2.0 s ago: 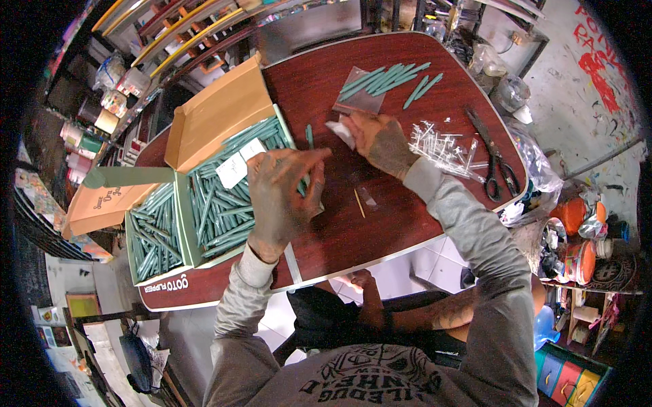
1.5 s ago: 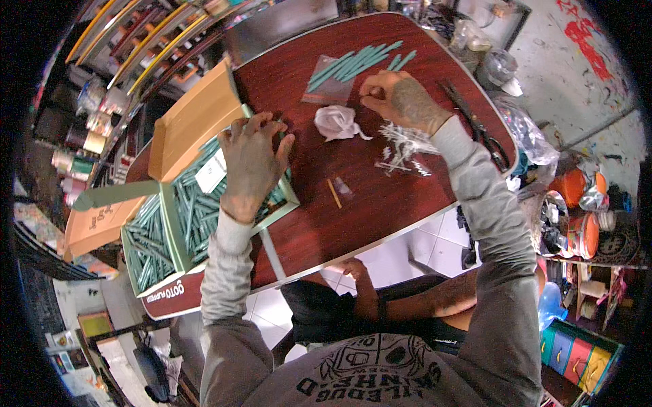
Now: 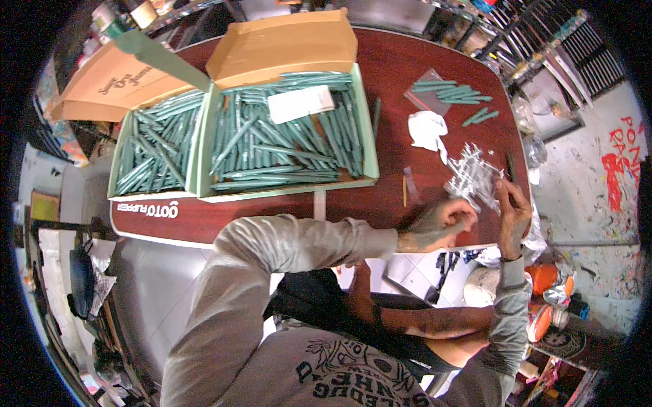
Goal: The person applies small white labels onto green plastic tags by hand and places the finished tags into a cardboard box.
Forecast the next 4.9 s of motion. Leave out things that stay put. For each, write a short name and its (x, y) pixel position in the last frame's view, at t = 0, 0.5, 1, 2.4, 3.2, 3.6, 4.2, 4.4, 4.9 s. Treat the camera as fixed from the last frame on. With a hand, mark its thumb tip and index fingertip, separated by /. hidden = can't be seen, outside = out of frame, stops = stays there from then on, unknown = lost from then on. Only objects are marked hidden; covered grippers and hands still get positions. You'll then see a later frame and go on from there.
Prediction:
clear label with white lettering: (499, 178) (474, 210) hidden hidden hidden hidden hidden hidden hidden
left hand: (473, 223)/(472, 219) (470, 208)/(474, 226) (466, 310)/(475, 299) (492, 377)/(501, 376) (483, 371)/(495, 362) (481, 367)/(489, 364) (470, 294)/(466, 293) (495, 337)/(492, 321) (493, 358)/(498, 350)
right hand: (497, 190)/(498, 183) (484, 200)/(479, 195) (517, 284)/(510, 267) (491, 384)/(492, 369) (479, 368)/(480, 363) (480, 351)/(477, 347) (465, 323)/(463, 318) (470, 319)/(467, 314) (469, 317)/(467, 312)

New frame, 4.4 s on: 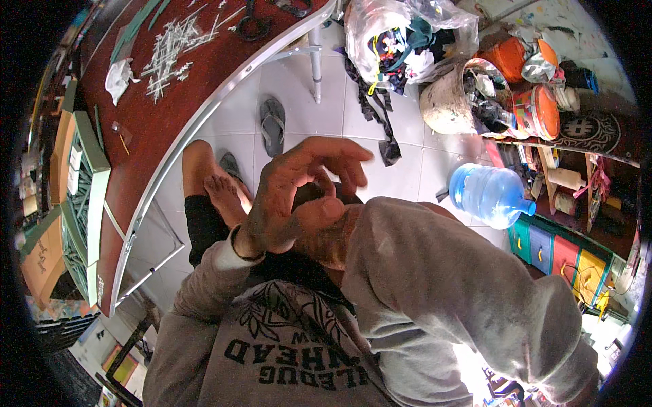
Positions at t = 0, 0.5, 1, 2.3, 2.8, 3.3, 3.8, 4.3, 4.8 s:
white cloth: (119, 79) (119, 79) (119, 79) (119, 79) (126, 76) (89, 126) (74, 179) (128, 177) hidden
clear label with white lettering: hidden hidden hidden (79, 173) (104, 182) (101, 191) (88, 178) hidden hidden
left hand: (339, 201)/(349, 164) (369, 249)/(375, 224) (305, 123)/(316, 122) (82, 201)/(86, 179) (107, 194)/(111, 186) (102, 200)/(108, 196) (92, 194)/(92, 185) (144, 153)/(115, 91) (213, 29)/(218, 9)
right hand: (334, 178)/(330, 172) (335, 175)/(330, 168) (331, 167)/(326, 160) (83, 177)/(96, 168) (128, 68)/(127, 55) (86, 106)/(83, 94) (56, 167)/(61, 151) (118, 175)/(133, 142) (127, 50)/(172, 32)

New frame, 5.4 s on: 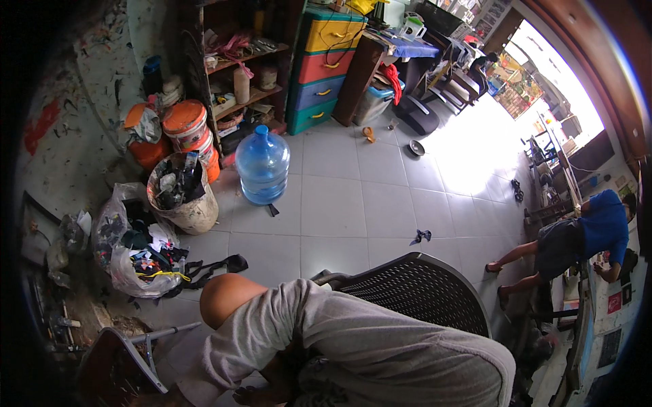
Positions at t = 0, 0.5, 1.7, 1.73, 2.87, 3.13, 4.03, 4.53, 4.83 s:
white cloth: hidden hidden (179, 389) (179, 388) outside outside outside stops
left hand: (141, 398)/(133, 393) outside (218, 404)/(215, 404) (219, 404)/(216, 403) outside outside outside outside outside
right hand: outside outside (152, 387)/(158, 389) (150, 384)/(155, 386) outside outside outside outside outside

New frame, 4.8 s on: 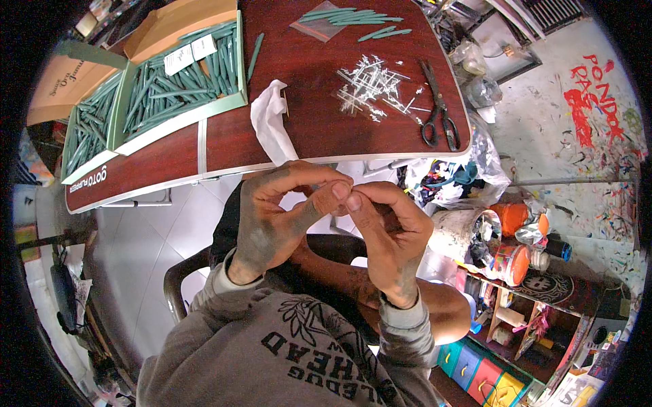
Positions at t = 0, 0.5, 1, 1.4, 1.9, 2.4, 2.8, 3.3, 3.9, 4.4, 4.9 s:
clear label with white lettering: (351, 188) (357, 196) hidden hidden hidden hidden hidden hidden (362, 211) (344, 204) hidden
left hand: (340, 193)/(340, 181) (338, 200)/(336, 196) (345, 210)/(340, 197) (341, 209)/(339, 198) (342, 214)/(341, 202) (349, 221)/(350, 210) (337, 207)/(338, 192) (347, 213)/(348, 195) (352, 224)/(353, 211) (332, 212)/(330, 203) (327, 213)/(328, 203)
right hand: (354, 202)/(353, 190) (368, 206)/(362, 196) (363, 213)/(365, 200) (361, 219)/(363, 202) (361, 221)/(362, 204) (356, 227)/(371, 207) (347, 218)/(367, 203) (354, 214)/(369, 200) (347, 227)/(368, 218) (330, 227)/(350, 213) (340, 216)/(365, 200)

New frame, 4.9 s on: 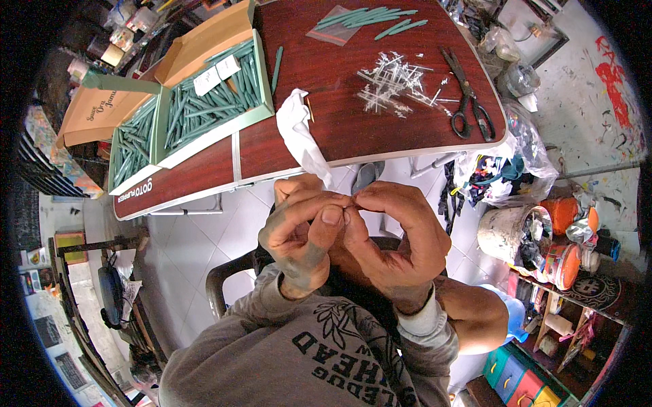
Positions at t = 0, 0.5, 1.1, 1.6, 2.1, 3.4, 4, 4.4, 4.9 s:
left hand: (338, 210)/(341, 201) (341, 212)/(340, 202) (346, 212)/(343, 202) (350, 212)/(348, 201) (346, 207)/(347, 192) (352, 206)/(343, 192) (338, 197)/(330, 182) (348, 193)/(337, 179) (347, 195)/(333, 173)
right hand: (350, 213)/(366, 195) (350, 216)/(363, 198) (352, 216)/(364, 201) (353, 218)/(367, 202) (357, 219)/(370, 202) (360, 207)/(372, 180) (378, 195)/(376, 188) (373, 198)/(373, 191) (366, 206)/(371, 197)

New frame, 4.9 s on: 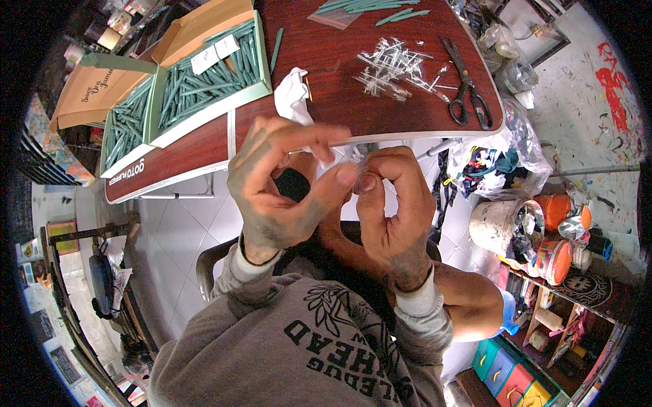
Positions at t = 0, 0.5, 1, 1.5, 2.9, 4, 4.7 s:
clear label with white lettering: (362, 168) (358, 150) (364, 153) (365, 154) hidden hidden (418, 174)
green pen-shaped plastic tag: (393, 16) (393, 16) (393, 16) hidden (326, 12) (448, 161) (372, 114)
left hand: (347, 166)/(333, 143) (354, 174)/(345, 160) (347, 176)/(344, 162) (354, 176)/(347, 161) (330, 22)/(319, 17) (349, 241)/(421, 156) (309, 72)/(345, 67)
right hand: (365, 179)/(371, 171) (372, 168)/(374, 152) (368, 179)/(375, 167) (371, 177)/(376, 164) (555, 234)/(553, 202) (405, 192)/(407, 182) (427, 191)/(416, 184)

